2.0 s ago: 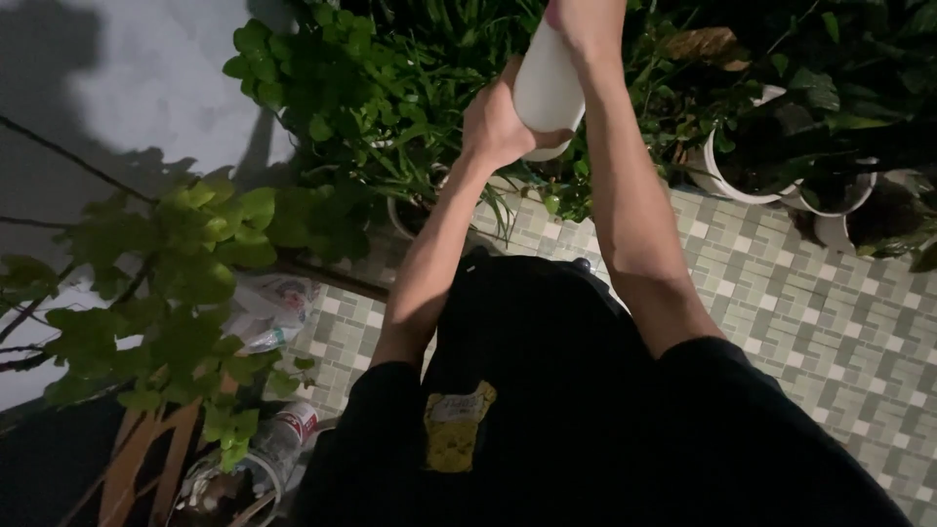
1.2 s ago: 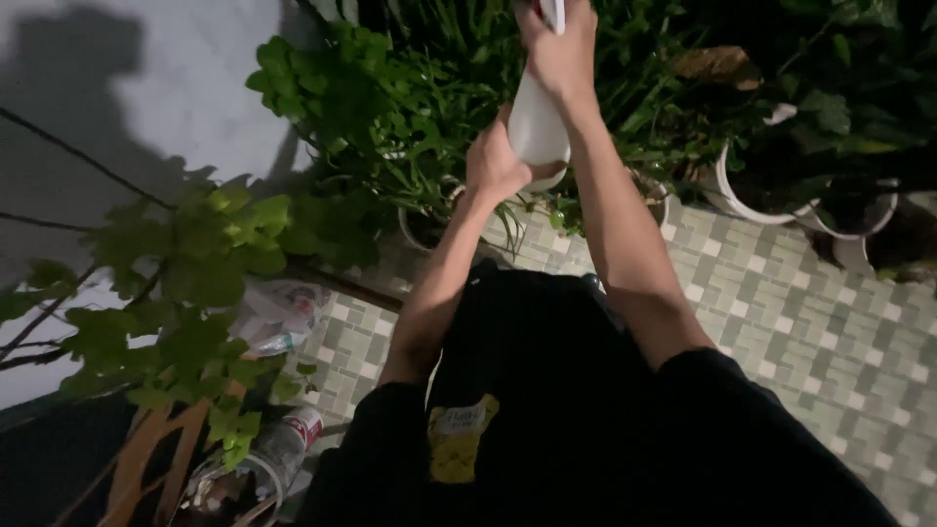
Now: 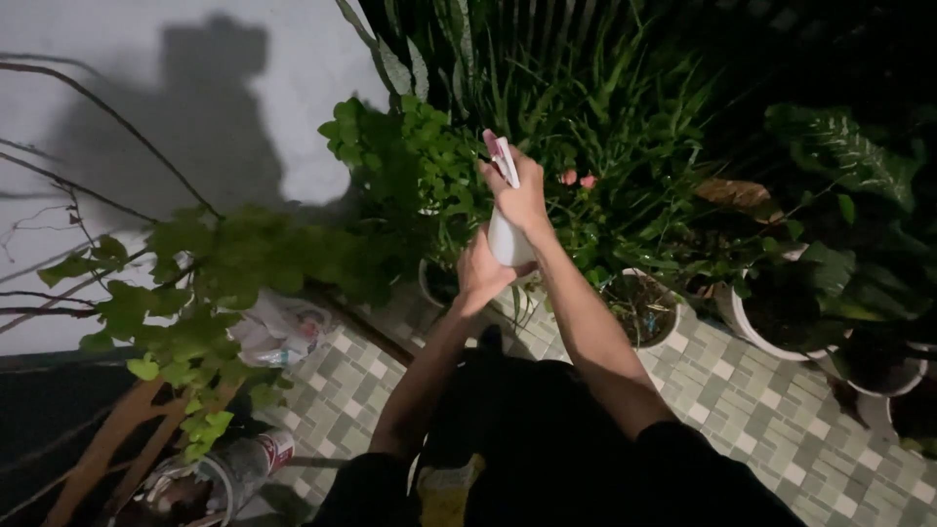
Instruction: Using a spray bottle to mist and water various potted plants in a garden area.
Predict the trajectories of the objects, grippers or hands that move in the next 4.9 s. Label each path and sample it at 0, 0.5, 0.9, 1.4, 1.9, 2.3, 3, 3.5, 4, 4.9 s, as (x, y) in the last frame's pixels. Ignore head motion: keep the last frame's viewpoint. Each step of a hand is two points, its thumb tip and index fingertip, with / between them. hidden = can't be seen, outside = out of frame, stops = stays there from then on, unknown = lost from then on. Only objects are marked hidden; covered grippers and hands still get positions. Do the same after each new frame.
white spray bottle with pink nozzle: (508, 222) (541, 210) (556, 213) (536, 254) (502, 275) (492, 283) (495, 281) (507, 289) (516, 304) (494, 297)
left hand: (536, 270)/(496, 233) (563, 257)/(518, 212) (575, 261)/(528, 214) (560, 299)/(521, 261) (522, 316)/(492, 277) (508, 325)/(483, 292) (499, 314)/(491, 269) (526, 269)/(524, 252) (539, 292)/(543, 271) (519, 277)/(517, 259)
right hand: (479, 166)/(487, 167) (508, 154)/(513, 128) (533, 156)/(533, 124) (508, 198)/(512, 192) (478, 228)/(485, 231) (468, 235)/(476, 225) (483, 306)/(500, 273) (533, 267)/(531, 261) (555, 255)/(546, 257) (519, 242)/(516, 243)

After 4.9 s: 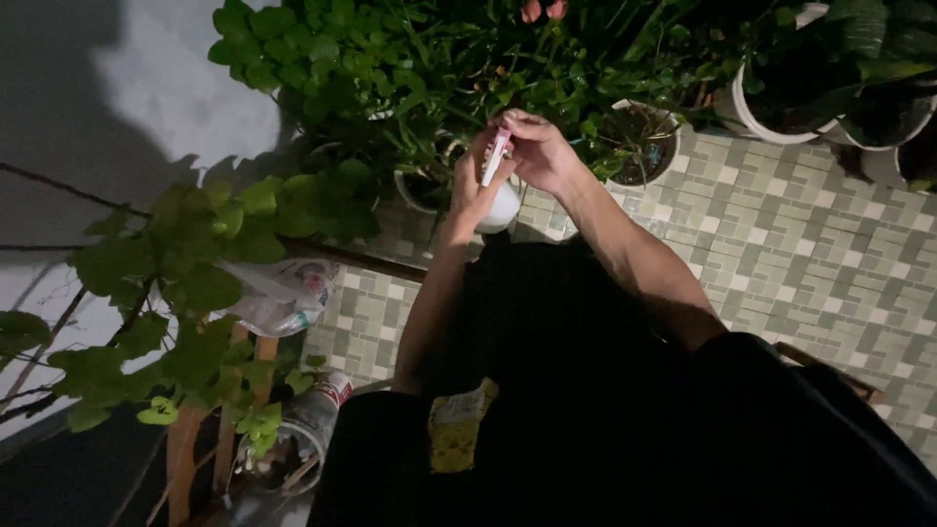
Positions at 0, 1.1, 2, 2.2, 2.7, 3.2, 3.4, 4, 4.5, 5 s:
white spray bottle with pink nozzle: (496, 190) (421, 199) (461, 177) (470, 174) (459, 176) (403, 182) (403, 184) (427, 179) (506, 163) (499, 158)
left hand: (517, 158)/(507, 138) (389, 165)/(386, 162) (456, 134)/(437, 131) (462, 129)/(454, 122) (454, 139)/(432, 125) (388, 141)/(361, 144) (384, 145)/(362, 151) (431, 142)/(389, 121) (535, 131)/(508, 109) (514, 107)/(494, 96)
right hand: (505, 117)/(501, 119) (439, 234)/(428, 186) (471, 212)/(468, 172) (476, 211)/(475, 169) (467, 216)/(464, 170) (421, 218)/(412, 167) (422, 223)/(411, 174) (435, 219)/(435, 168) (493, 201)/(504, 147) (575, 176)/(595, 162)

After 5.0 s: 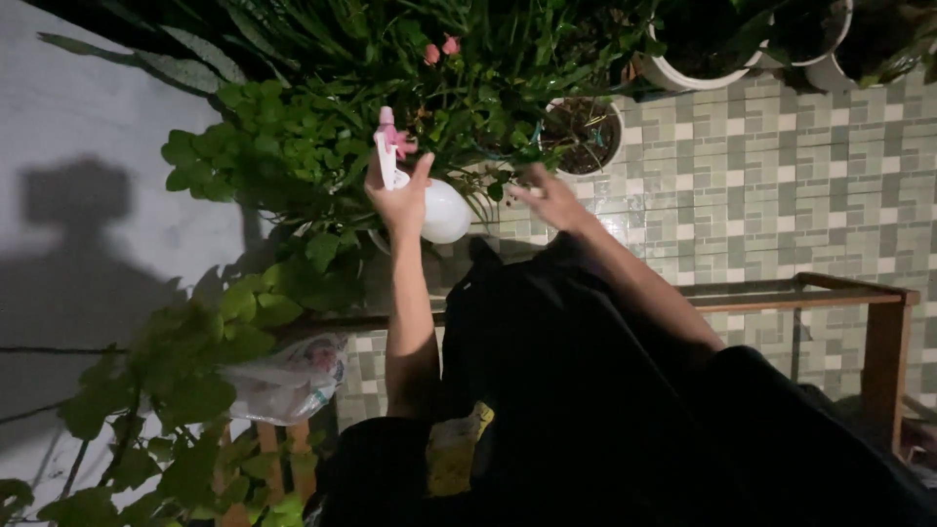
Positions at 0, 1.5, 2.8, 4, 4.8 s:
white spray bottle with pink nozzle: (429, 198) (514, 166) (730, 91) outside outside
left hand: (426, 150)/(404, 147) (544, 130)/(523, 110) (771, 64)/(763, 34) outside outside
right hand: (506, 191)/(525, 170) (601, 232)/(604, 238) (669, 246)/(665, 253) (926, 179)/outside outside

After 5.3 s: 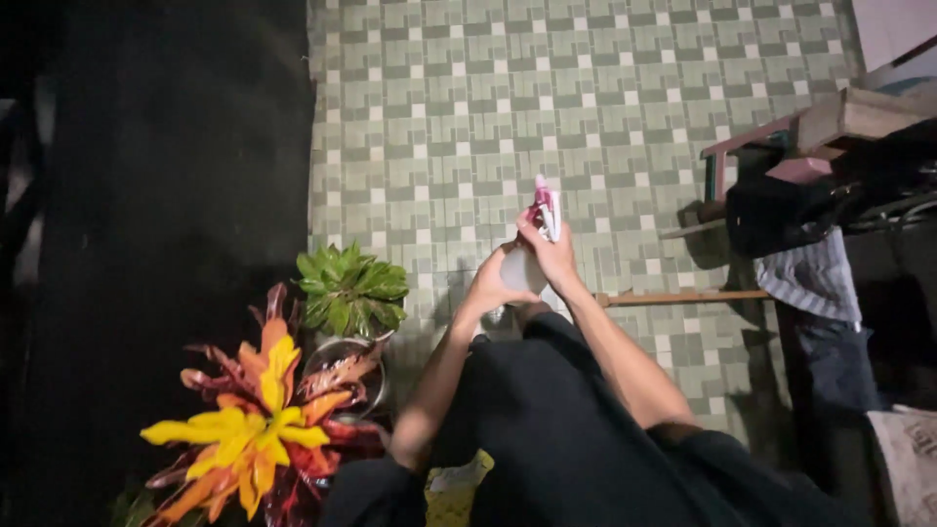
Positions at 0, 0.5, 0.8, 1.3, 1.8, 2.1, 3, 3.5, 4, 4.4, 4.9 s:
white spray bottle with pink nozzle: (529, 252) (525, 91) (528, 9) outside outside outside outside outside outside outside outside
left hand: (541, 303)/(521, 242) (542, 146)/(514, 105) (542, 60)/(513, 22) outside outside outside outside outside outside outside outside
right hand: (511, 220)/(516, 218) (508, 56)/(515, 58) outside outside outside outside outside outside outside outside outside

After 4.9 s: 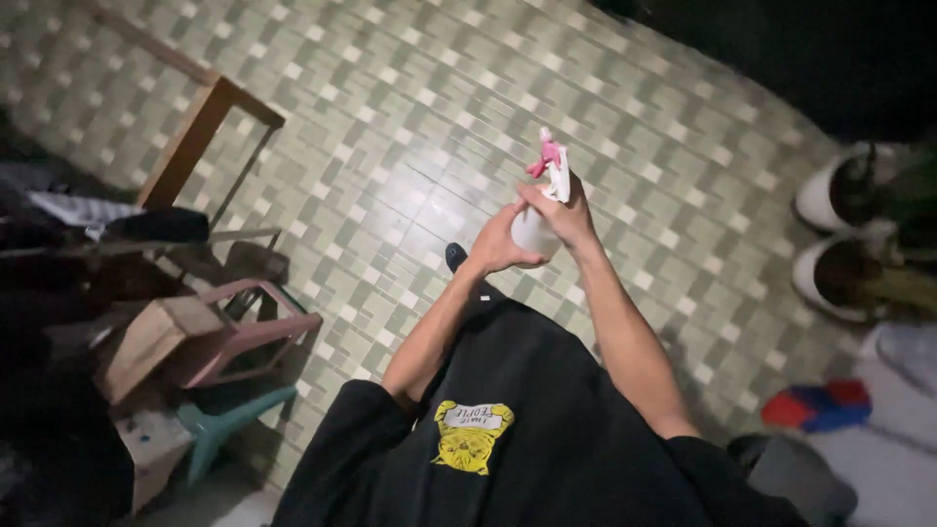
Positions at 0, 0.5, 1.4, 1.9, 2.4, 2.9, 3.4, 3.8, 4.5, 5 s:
white spray bottle with pink nozzle: (539, 215) (438, 127) outside outside outside outside outside outside outside outside
left hand: (551, 263)/(534, 205) (454, 186)/(436, 126) (425, 3)/outside outside outside outside outside outside outside/(221, 19) outside
right hand: (524, 186)/(537, 177) (415, 84)/(427, 86) outside outside outside outside outside outside outside outside

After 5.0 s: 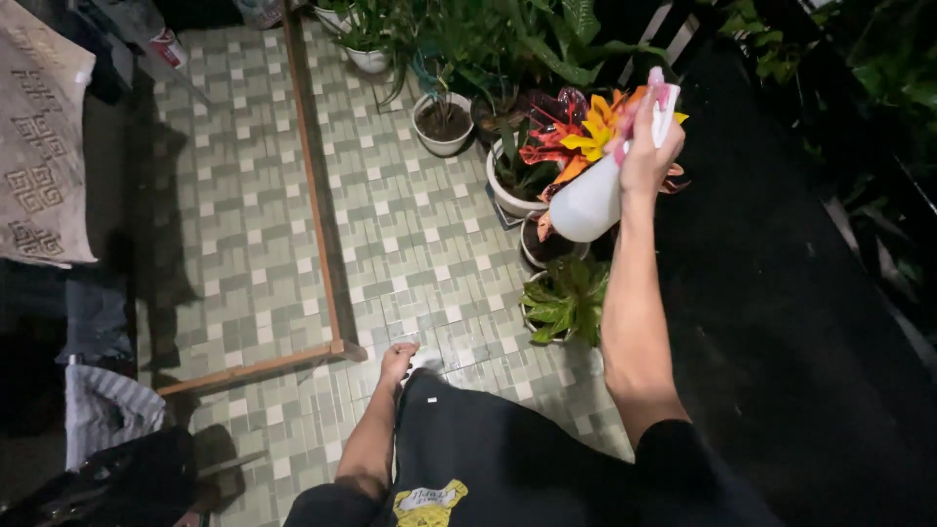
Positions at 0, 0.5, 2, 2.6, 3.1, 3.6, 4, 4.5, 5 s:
white spray bottle with pink nozzle: (599, 189) (542, 149) (458, 140) (513, 292) (540, 371) (553, 463) (538, 421) (508, 362) (479, 260)
left hand: (418, 341)/(416, 345) (372, 335)/(371, 345) (398, 215)/(399, 207) (480, 341)/(517, 302) (500, 406)/(541, 368) (510, 494)/(558, 447) (499, 459)/(536, 411) (478, 404)/(511, 356) (458, 296)/(488, 236)
right hand: (653, 93)/(625, 114) (581, 47)/(566, 74) (476, 64)/(474, 81) (552, 214)/(539, 229) (582, 327)/(580, 334) (596, 428)/(589, 435) (575, 378)/(573, 378) (542, 299)/(528, 308) (513, 205)/(502, 219)

